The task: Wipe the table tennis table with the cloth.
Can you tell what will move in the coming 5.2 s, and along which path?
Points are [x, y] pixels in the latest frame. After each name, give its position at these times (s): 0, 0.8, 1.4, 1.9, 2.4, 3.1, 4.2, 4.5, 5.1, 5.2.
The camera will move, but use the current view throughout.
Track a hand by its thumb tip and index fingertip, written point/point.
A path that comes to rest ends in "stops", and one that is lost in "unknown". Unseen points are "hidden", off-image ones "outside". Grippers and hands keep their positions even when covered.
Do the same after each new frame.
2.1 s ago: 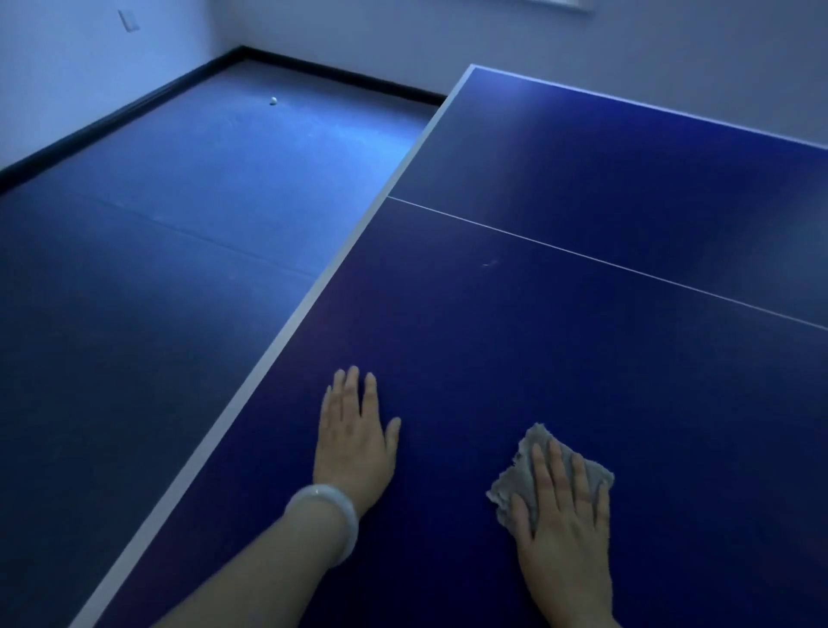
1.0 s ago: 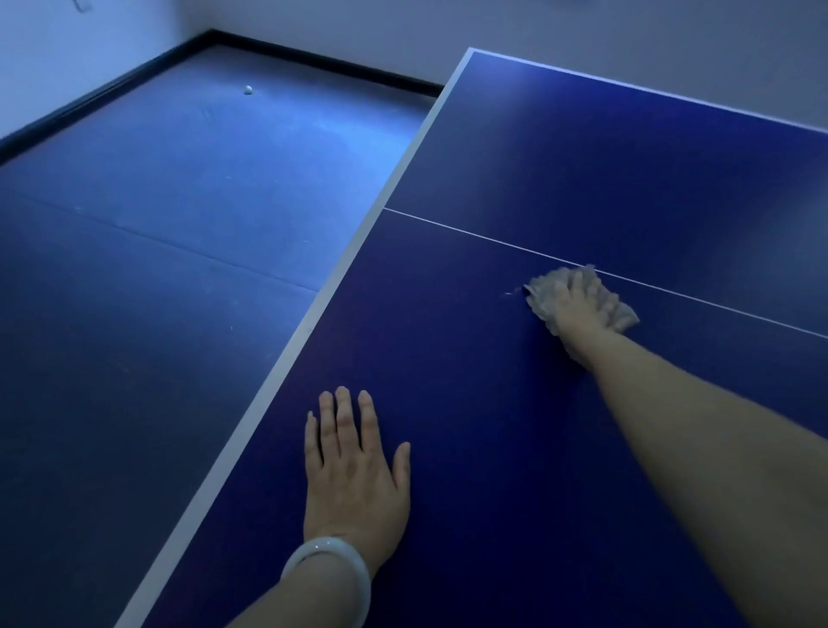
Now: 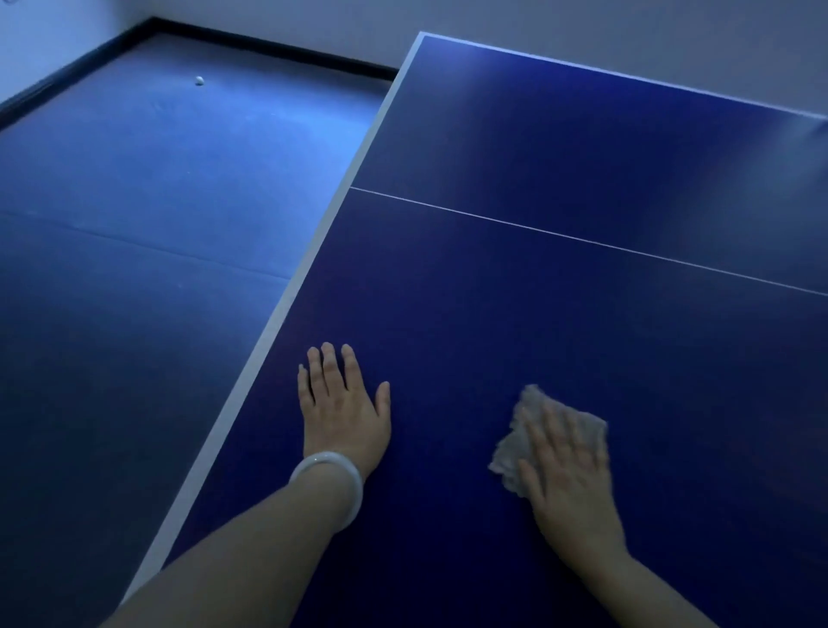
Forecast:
gray cleaning cloth: [549, 443] [546, 506] outside outside outside outside hidden hidden hidden hidden
left hand: [383, 381]/[339, 344] outside/[432, 549] outside outside outside outside unknown
right hand: [528, 462]/[536, 408] [514, 518]/[533, 462] outside outside outside outside unknown

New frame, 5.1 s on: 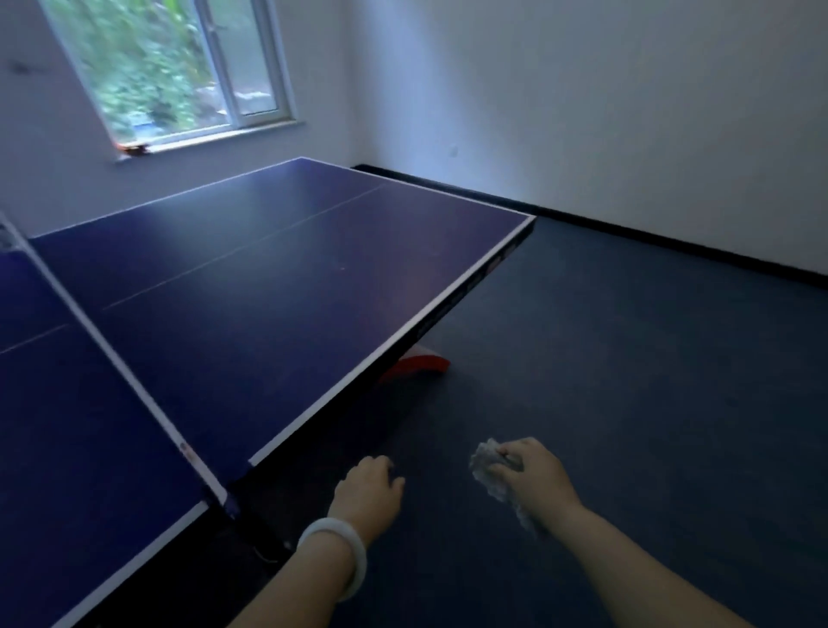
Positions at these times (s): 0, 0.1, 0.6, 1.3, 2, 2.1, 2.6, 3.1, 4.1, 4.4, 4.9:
gray cleaning cloth: [495, 474] [478, 443] [360, 368] [265, 402] [280, 412] [288, 422] [214, 412] [252, 437] [286, 391] [292, 349] [272, 334]
left hand: [401, 474]/[393, 466] [389, 458]/[380, 452] [305, 416]/[291, 417] [268, 435]/[244, 440] [287, 396]/[250, 396] [295, 401]/[262, 413] [223, 395]/[191, 392] [261, 417]/[228, 425] [249, 411]/[217, 418] [241, 415]/[208, 429] [241, 416]/[211, 433]
right hand: [485, 463]/[487, 469] [468, 432]/[471, 437] [353, 369]/[355, 368] [260, 401]/[242, 403] [264, 379]/[242, 375] [263, 379]/[242, 377] [264, 379]/[244, 375] [263, 378]/[244, 376] [288, 408]/[257, 404] [294, 354]/[272, 350] [268, 344]/[250, 334]

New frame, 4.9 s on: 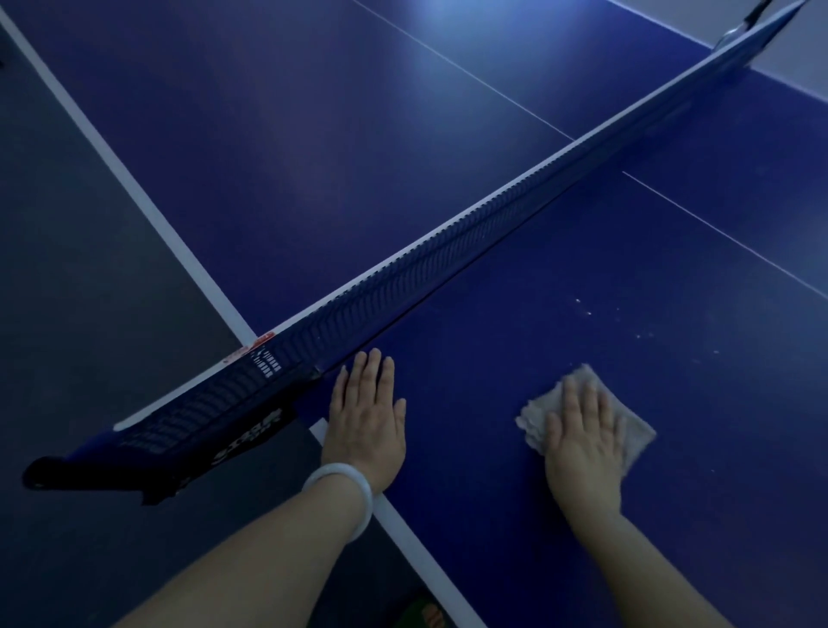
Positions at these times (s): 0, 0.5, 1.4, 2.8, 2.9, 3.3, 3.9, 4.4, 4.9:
gray cleaning cloth: [585, 421] [566, 371] [480, 370] outside [510, 556] outside outside outside outside
left hand: [397, 397]/[381, 357] [397, 395]/[383, 355] [399, 401]/[384, 365] [402, 406]/[382, 362] [403, 405]/[383, 362] [460, 431]/[455, 376] [557, 482]/[527, 423] [558, 480]/[531, 421] [560, 482]/[535, 420]
right hand: [558, 416]/[579, 379] [541, 363]/[564, 333] [453, 373]/[460, 334] [571, 593]/[632, 588] [479, 536]/[519, 501] outside [716, 627]/[781, 617] outside outside/[769, 607]

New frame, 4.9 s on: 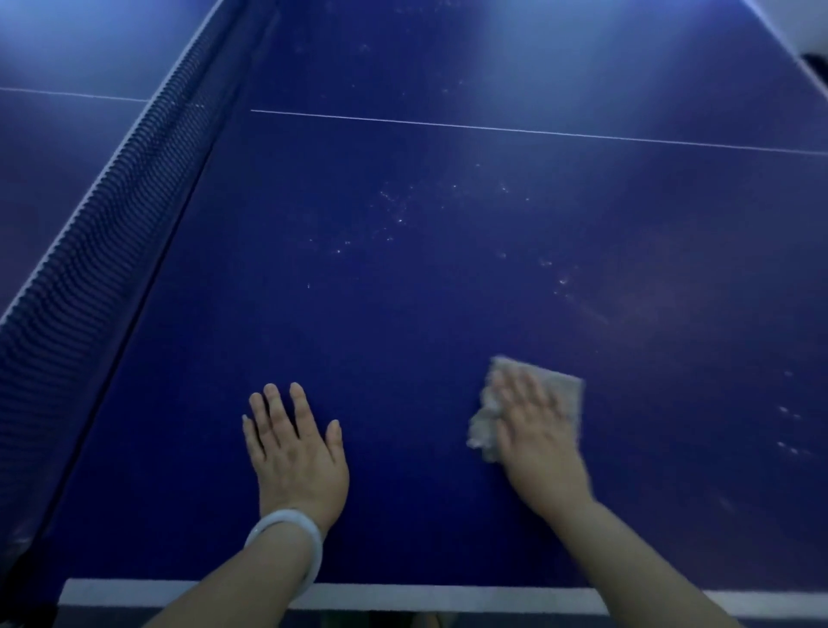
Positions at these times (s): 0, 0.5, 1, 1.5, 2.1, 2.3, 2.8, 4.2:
gray cleaning cloth: [528, 410] [505, 523] [610, 541] [714, 546] [784, 487] [681, 460] [637, 401] [688, 551]
left hand: [330, 423]/[288, 389] [329, 425]/[286, 391] [347, 430]/[320, 386] [525, 443]/[486, 398] [529, 448]/[487, 399] [534, 445]/[488, 399] [527, 445]/[488, 397] [519, 447]/[486, 401]
right hand: [507, 421]/[507, 375] [474, 531]/[477, 475] [579, 536]/[601, 488] [685, 550]/[688, 494] [755, 473]/[774, 437] [655, 458]/[669, 412] [610, 403]/[630, 361] [656, 554]/[655, 499]

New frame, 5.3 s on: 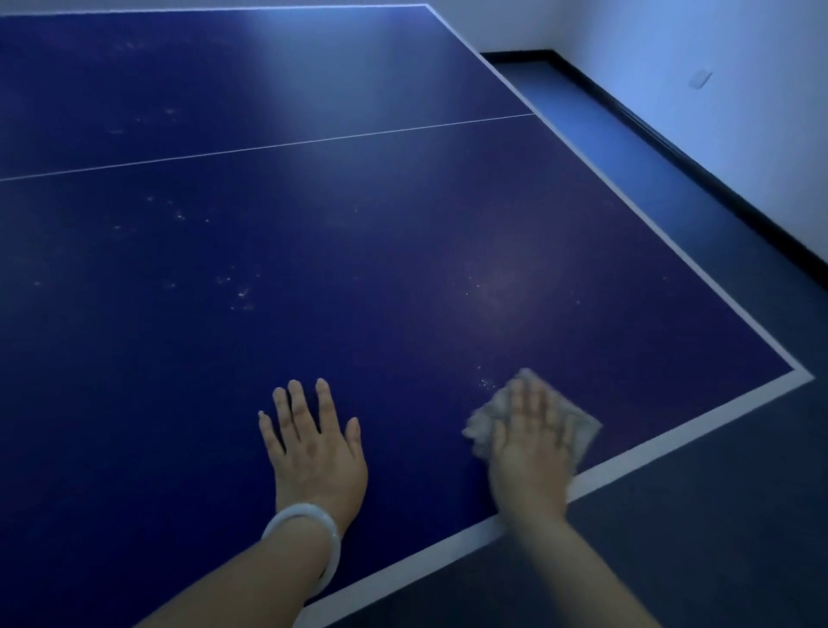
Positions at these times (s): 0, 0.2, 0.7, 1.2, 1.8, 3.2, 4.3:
gray cleaning cloth: [532, 426] [477, 424] [457, 409] [421, 398] [415, 336] [546, 312] [693, 379]
left hand: [348, 419]/[311, 379] [347, 420]/[311, 379] [346, 415]/[311, 379] [348, 420]/[314, 391] [348, 427]/[315, 399] [362, 397]/[328, 377] [467, 360]/[422, 335]
right hand: [510, 418]/[528, 380] [456, 442]/[448, 395] [438, 423]/[426, 382] [394, 413]/[389, 369] [398, 350]/[382, 319] [524, 316]/[529, 283] [670, 371]/[680, 345]

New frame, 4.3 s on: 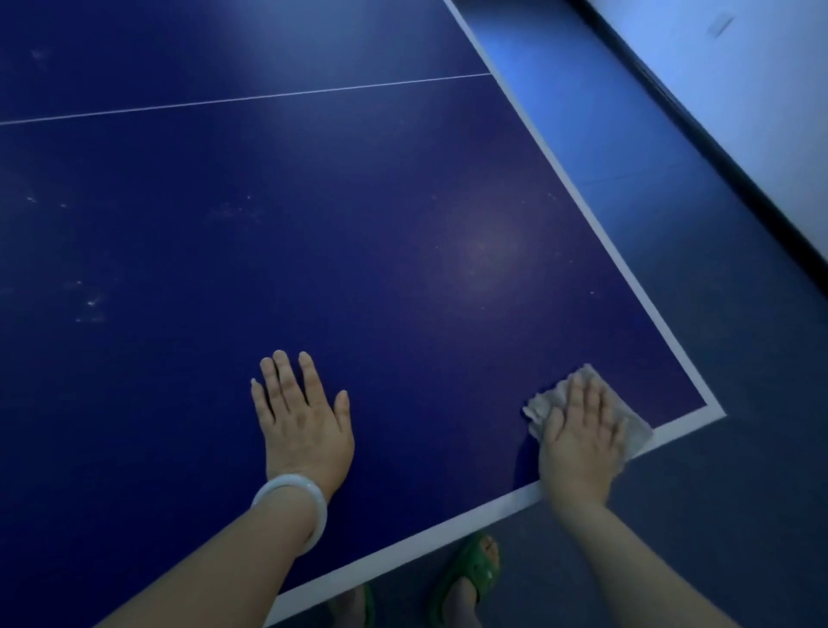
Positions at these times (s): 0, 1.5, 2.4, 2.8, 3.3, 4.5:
gray cleaning cloth: [587, 420] [593, 255] [557, 287] [530, 343] [532, 289] [483, 221]
left hand: [339, 393]/[296, 358] [413, 339]/[371, 311] [417, 337]/[371, 312] [414, 337]/[370, 312] [413, 336]/[370, 309] [413, 308]/[384, 306]
right hand: [565, 409]/[584, 378] [578, 255]/[583, 224] [538, 297]/[530, 263] [506, 359]/[505, 317] [510, 296]/[513, 259] [467, 232]/[461, 202]

